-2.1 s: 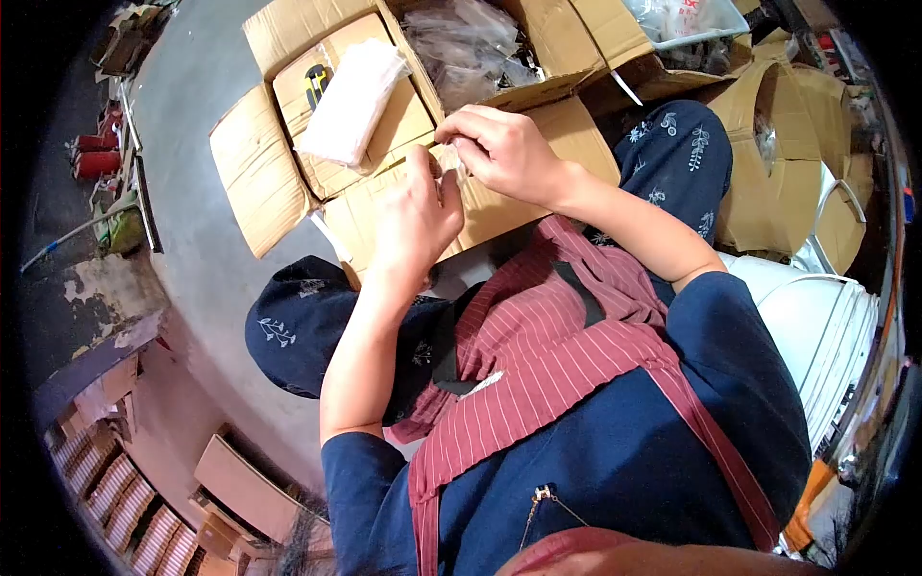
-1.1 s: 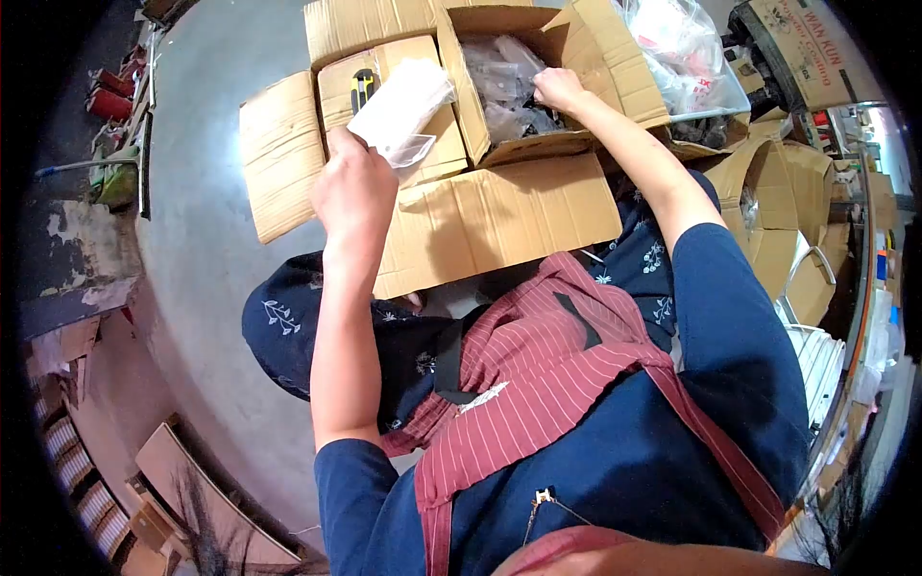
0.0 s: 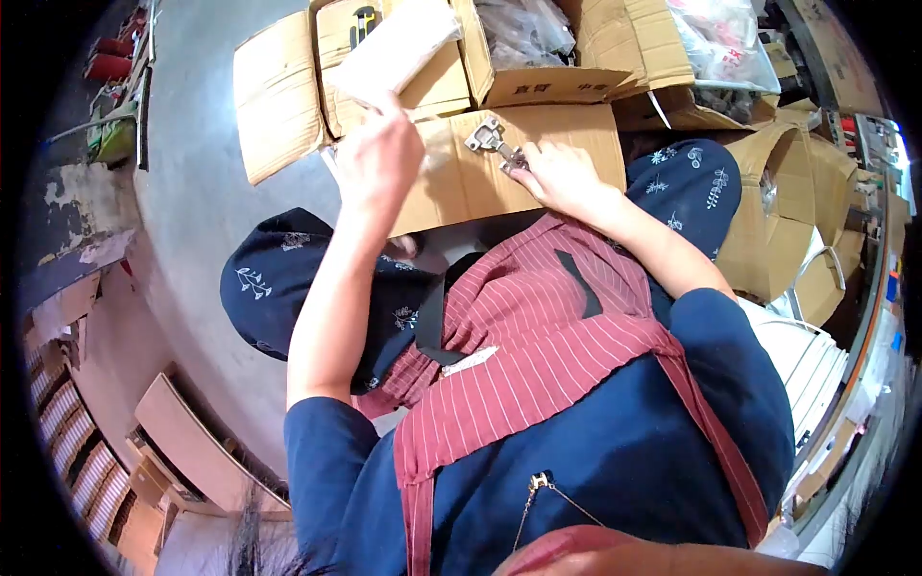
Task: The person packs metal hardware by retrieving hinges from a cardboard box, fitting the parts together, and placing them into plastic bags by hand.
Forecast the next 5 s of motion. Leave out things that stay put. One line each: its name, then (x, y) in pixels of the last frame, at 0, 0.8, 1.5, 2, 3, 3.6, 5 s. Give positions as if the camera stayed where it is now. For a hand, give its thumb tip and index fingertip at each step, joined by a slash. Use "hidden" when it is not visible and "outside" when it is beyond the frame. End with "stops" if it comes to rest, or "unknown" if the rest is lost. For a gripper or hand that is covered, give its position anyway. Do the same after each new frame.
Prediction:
small clear zip bag: (418, 127) (480, 156) (474, 130) (396, 110) (423, 140) stops
metal cabinet hinge: (494, 144) (486, 138) (476, 132) (388, 108) (411, 132) stops
metal cabinet hinge: hidden hidden hidden hidden hidden (537, 72) (481, 164)
left hand: (391, 118)/(383, 112) (448, 125)/(436, 127) (453, 117)/(439, 113) (425, 124)/(416, 116) (443, 183)/(437, 183) (437, 180)/(435, 175) (429, 176)/(423, 174)
right hand: (517, 176)/(532, 157) (509, 128)/(515, 146) (503, 118)/(510, 118) (579, 91)/(582, 95) (556, 85)/(556, 83) (549, 72)/(548, 66) (512, 163)/(518, 159)

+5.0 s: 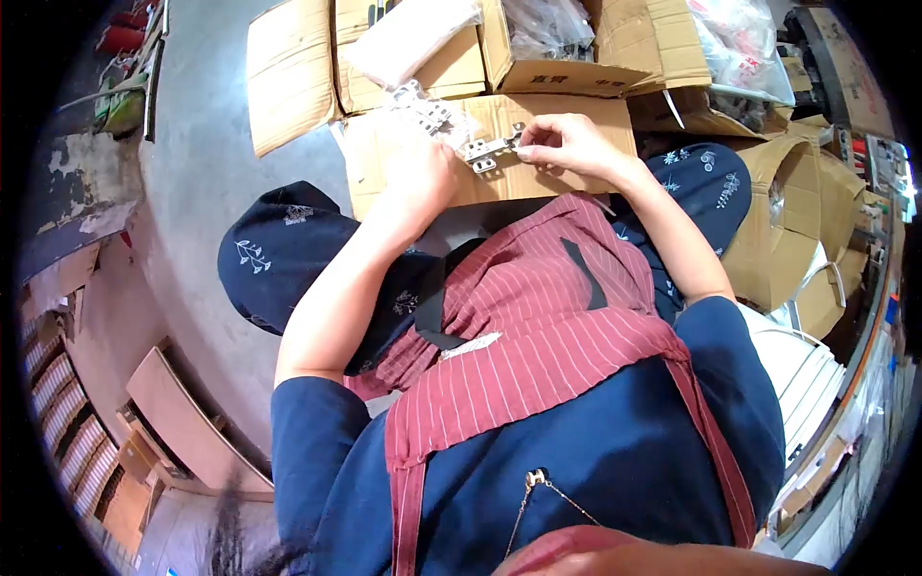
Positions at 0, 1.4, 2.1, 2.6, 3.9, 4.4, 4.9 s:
small clear zip bag: (432, 118) (435, 113) (436, 112) (436, 108) (484, 132) (504, 121) (504, 127)
metal cabinet hinge: (494, 148) (491, 128) (494, 138) (498, 123) hidden hidden hidden
left hand: (441, 156)/(434, 154) (449, 144)/(444, 144) (449, 143)/(441, 138) (454, 138)/(442, 131) (461, 104)/(452, 109) (486, 115)/(484, 104) (493, 113)/(490, 105)
right hand: (525, 149)/(531, 146) (524, 123)/(515, 119) (525, 132)/(519, 126) (536, 120)/(533, 117) (519, 136)/(519, 122) (531, 115)/(533, 103) (517, 123)/(520, 104)

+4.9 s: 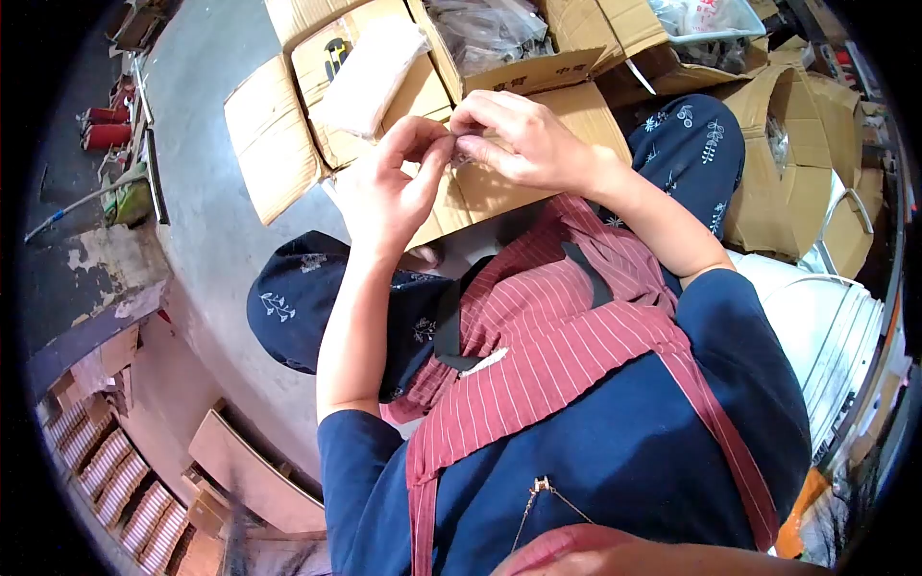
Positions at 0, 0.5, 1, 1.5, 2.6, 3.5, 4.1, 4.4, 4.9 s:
small clear zip bag: (458, 151) (444, 129) (463, 153) (497, 79) hidden hidden hidden hidden hidden
small clear zip bag: hidden hidden hidden hidden hidden outside (476, 122) (469, 143) (477, 112)
left hand: (445, 141)/(440, 134) (396, 122)/(398, 119) (452, 166)/(457, 159) (439, 157)/(441, 147) (447, 133)/(456, 123) (405, 97)/(399, 77) (448, 112)/(434, 80) (463, 135)/(451, 77) (420, 109)/(397, 85)
right hand: (468, 144)/(465, 125) (489, 116)/(494, 106) (488, 92)/(454, 147) (501, 122)/(490, 85) (640, 6)/outside outside (473, 67)/(469, 103) (485, 147)/(466, 131) (473, 124)/(491, 127)

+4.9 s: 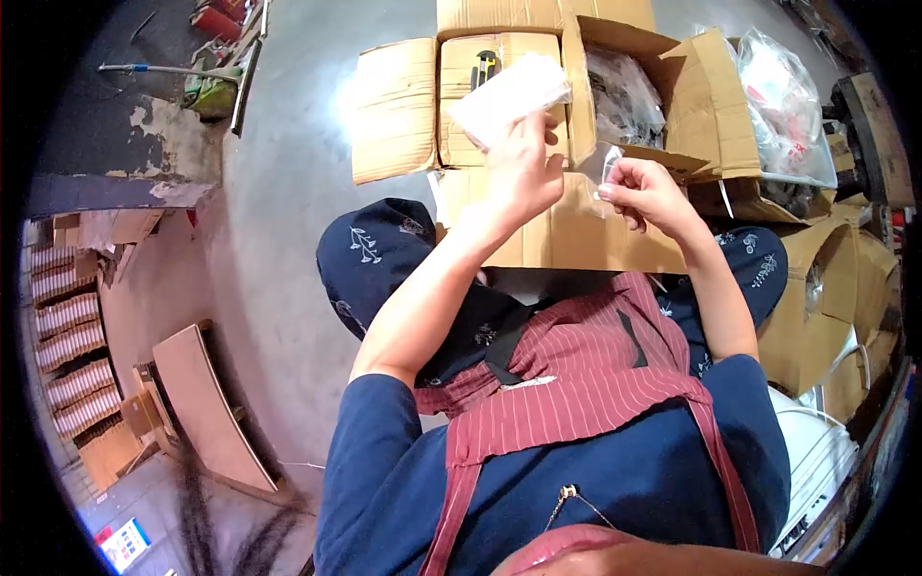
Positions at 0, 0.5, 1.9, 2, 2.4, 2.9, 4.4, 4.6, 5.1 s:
small clear zip bag: (608, 180) (601, 197) (547, 120) (548, 114) (518, 153) (542, 169) (583, 204) (557, 208) (555, 151)
metal cabinet hinge: hidden hidden hidden hidden (620, 167) (568, 228) (588, 203) (561, 204) (555, 151)
left hand: (565, 155)/(556, 126) (597, 186)/(603, 203) (527, 123)/(522, 113) (529, 118)/(518, 107) (494, 136)/(479, 128) (534, 181)/(514, 168) (579, 208)/(569, 193) (549, 172)/(538, 167) (533, 159)/(529, 149)
right hand: (602, 188)/(613, 197) (607, 196)/(603, 212) (635, 166)/(636, 162) (638, 154)/(638, 150) (638, 178)/(643, 178) (591, 236)/(592, 225) (598, 188)/(613, 192) (651, 147)/(654, 145) (628, 167)/(637, 165)

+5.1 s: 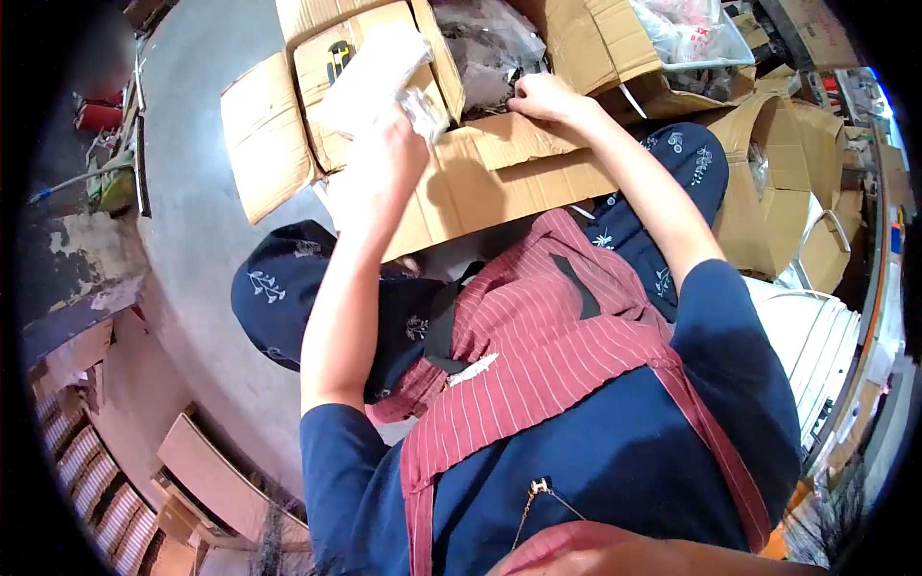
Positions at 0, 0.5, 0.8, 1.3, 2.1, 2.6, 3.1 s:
small clear zip bag: (422, 115) (423, 157) (420, 158) (424, 158) (423, 157) (416, 158) (412, 156)
metal cabinet hinge: (422, 115) (419, 152) (411, 149) (416, 149) (416, 149) (407, 148) (404, 147)
metal cabinet hinge: hidden hidden (493, 165) (502, 152) (471, 190) (433, 166) (422, 165)
left hand: (401, 133)/(395, 124) (424, 196)/(412, 175) (425, 200)/(416, 185) (421, 196)/(410, 186) (426, 192)/(416, 187) (436, 200)/(428, 190) (437, 196)/(427, 189)
right hand: (515, 103)/(525, 98) (488, 98)/(492, 91) (532, 146)/(536, 147) (529, 182)/(529, 167) (493, 168)/(493, 171) (455, 162)/(451, 162) (442, 175)/(445, 155)

